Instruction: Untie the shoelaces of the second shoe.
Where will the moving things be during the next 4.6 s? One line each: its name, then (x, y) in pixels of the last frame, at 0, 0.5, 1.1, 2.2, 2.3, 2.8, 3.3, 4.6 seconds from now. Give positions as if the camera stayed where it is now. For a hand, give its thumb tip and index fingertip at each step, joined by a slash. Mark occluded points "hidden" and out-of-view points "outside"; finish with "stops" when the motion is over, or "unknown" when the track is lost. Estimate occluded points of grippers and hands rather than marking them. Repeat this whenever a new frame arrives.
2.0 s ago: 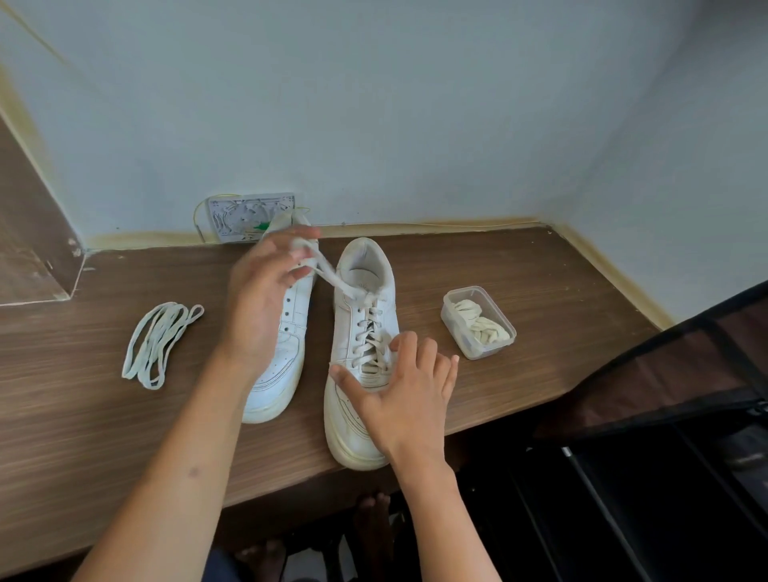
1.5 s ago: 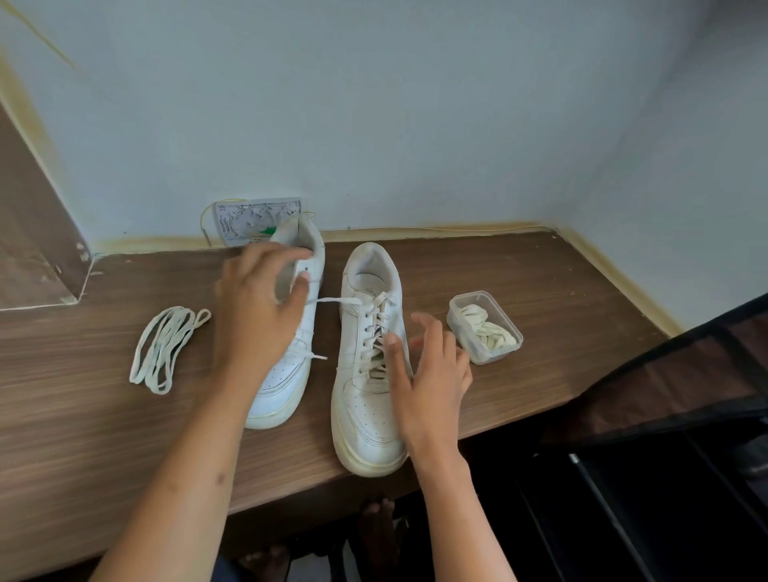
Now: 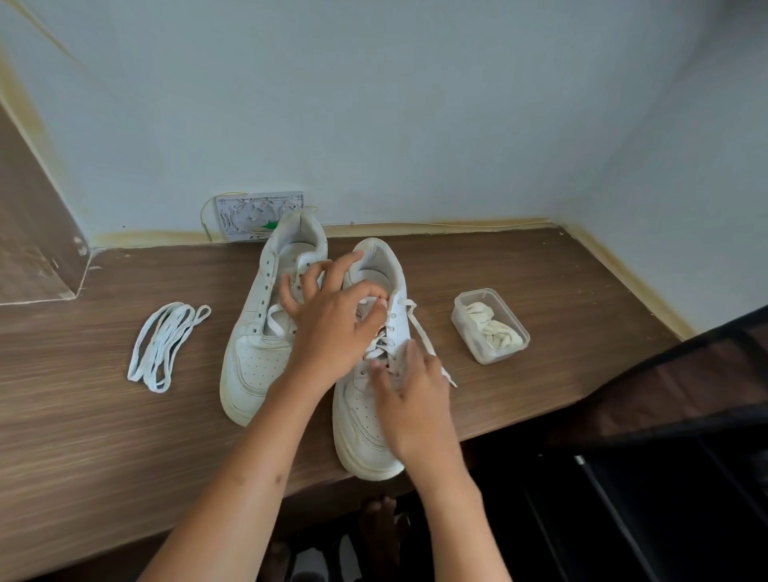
white shoelace threaded in a sneaker: (384, 338) (375, 328) (379, 333) (368, 324) (368, 321) (369, 326) (366, 320) (361, 322)
left hand: (385, 301)/(386, 302) (365, 273)/(368, 278) (379, 296)/(382, 304) (352, 282)/(357, 291) (335, 263)/(339, 269) (369, 293)/(362, 295) (330, 268)/(327, 265) (318, 261)/(325, 264)
right hand: (369, 358)/(391, 352) (335, 360)/(420, 325) (335, 360)/(414, 325) (329, 362)/(407, 318) (330, 357)/(410, 319) (332, 356)/(409, 318) (333, 355)/(410, 317) (327, 356)/(402, 315)

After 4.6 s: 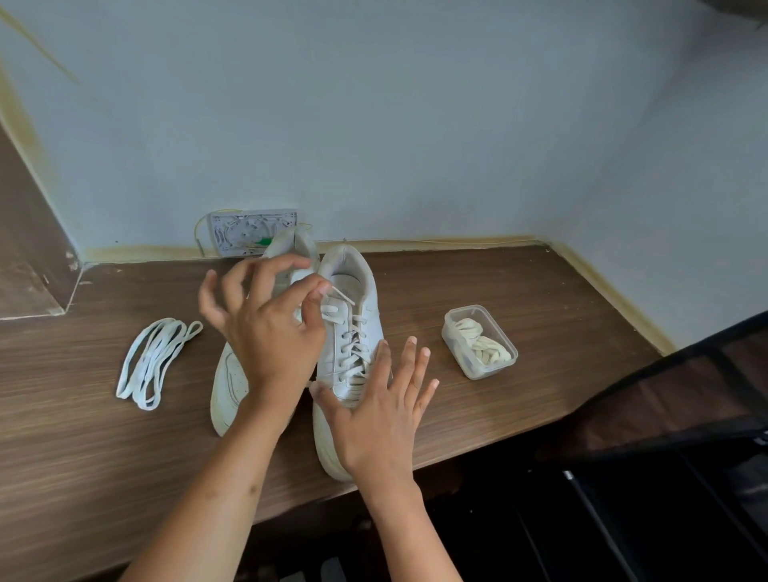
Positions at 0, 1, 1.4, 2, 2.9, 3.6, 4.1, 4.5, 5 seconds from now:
white shoelace threaded in a sneaker: (353, 338) (356, 336) (359, 335) (355, 340) (355, 340) (356, 338) (365, 327) (359, 336) (361, 334)
left hand: (311, 278)/(318, 282) (274, 282)/(270, 286) (319, 317)/(325, 291) (362, 350)/(353, 282) (366, 351)/(350, 279) stops
right hand: (319, 373)/(393, 332) (323, 367)/(395, 338) (343, 346)/(385, 329) (366, 315)/(361, 302) (364, 320)/(357, 316) (368, 328)/(356, 305) (448, 305)/(443, 295) (377, 317)/(367, 310) (450, 324)/(441, 318)

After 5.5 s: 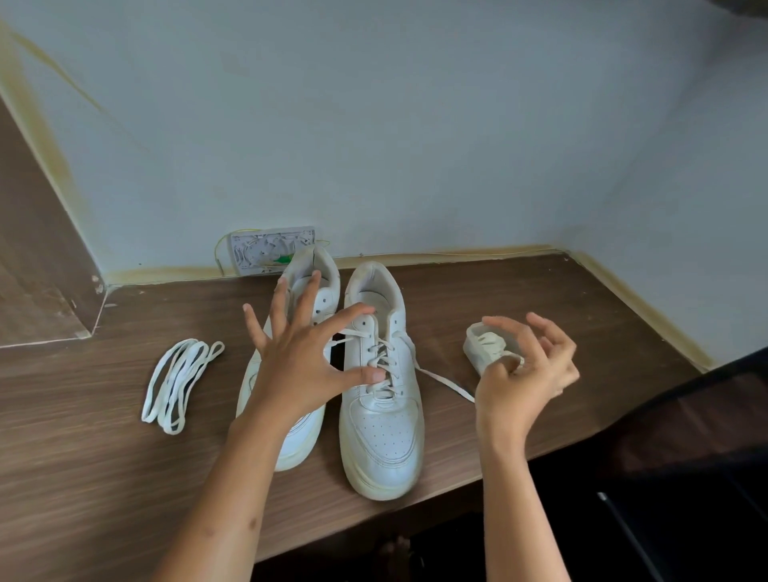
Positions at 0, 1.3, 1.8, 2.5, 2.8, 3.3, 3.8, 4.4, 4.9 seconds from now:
white shoelace threaded in a sneaker: (386, 358) (384, 359) (387, 351) (381, 365) (391, 354) (379, 362) (396, 364) (388, 369) (394, 378)
left hand: (389, 372)/(369, 302) (386, 371)/(366, 304) (384, 371)/(367, 305) (387, 372)/(368, 305) (383, 372)/(367, 306) (384, 372)/(367, 306) (381, 372)/(365, 306) (382, 330)/(378, 306) (372, 334)/(372, 331)
right hand: (504, 382)/(488, 322) (397, 331)/(388, 316) (468, 333)/(457, 332) (387, 345)/(378, 336) (452, 354)/(445, 331) (374, 338)/(383, 332) (531, 343)/(527, 344) (439, 359)/(478, 338) (348, 386)/(465, 349)

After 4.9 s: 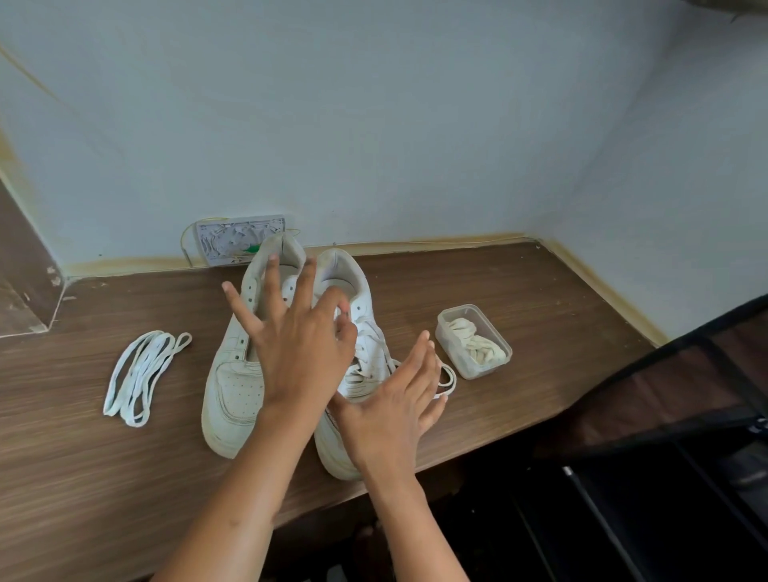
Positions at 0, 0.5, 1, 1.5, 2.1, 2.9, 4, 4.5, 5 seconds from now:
white shoelace threaded in a sneaker: (361, 362) (359, 356) (354, 347) (356, 353) (346, 345) (346, 339) (347, 346) stops
left hand: (341, 320)/(340, 318) (352, 316)/(356, 330) (345, 308)/(329, 312) (350, 332)/(340, 338) (318, 313)/(309, 309) (289, 300)/(278, 293) (345, 310)/(341, 287) (331, 309)/(342, 296) (311, 298)/(310, 301)

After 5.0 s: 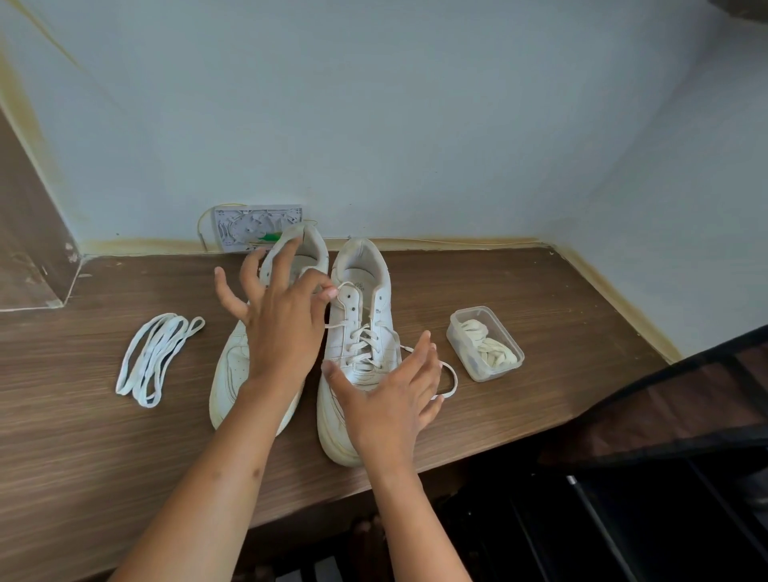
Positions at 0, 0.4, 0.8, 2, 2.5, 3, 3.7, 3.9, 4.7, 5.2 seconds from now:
left hand: (327, 290)/(325, 293) (268, 267)/(265, 264) (368, 316)/(364, 307) (356, 308)/(341, 320) (364, 318)/(362, 321) (346, 304)/(332, 297) (289, 297)/(279, 292) (362, 320)/(355, 308) (342, 307)/(327, 292) (320, 294)/(308, 296)

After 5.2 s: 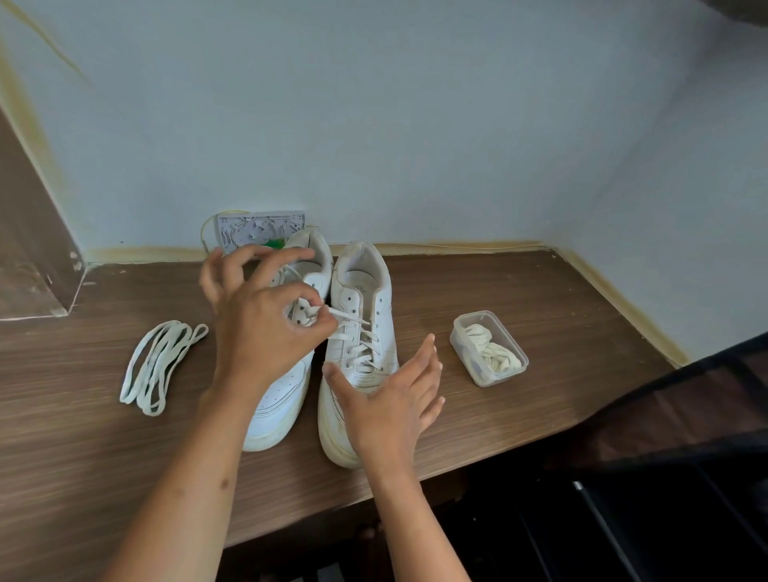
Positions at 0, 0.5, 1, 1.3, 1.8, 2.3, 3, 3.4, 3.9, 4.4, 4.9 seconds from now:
white shoelace threaded in a sneaker: (353, 336) (350, 342) (362, 342) (359, 341) (365, 342) (354, 338) (353, 338) (372, 338) (357, 344) (382, 350) (362, 353)
left hand: (324, 301)/(312, 303) (305, 299)/(311, 269) (362, 353)/(369, 276) (361, 359)/(371, 277) (364, 369)/(362, 287) (357, 361)/(363, 286) (363, 369)/(361, 288) stops
right hand: (325, 357)/(438, 337) (325, 357)/(432, 336) (339, 357)/(368, 311) (374, 344)/(363, 311) (392, 333)/(388, 327) (347, 330)/(347, 325) (358, 331)/(351, 319) (474, 328)/(462, 331) (363, 331)/(355, 321) (474, 322)/(470, 323) (369, 337)/(364, 321)

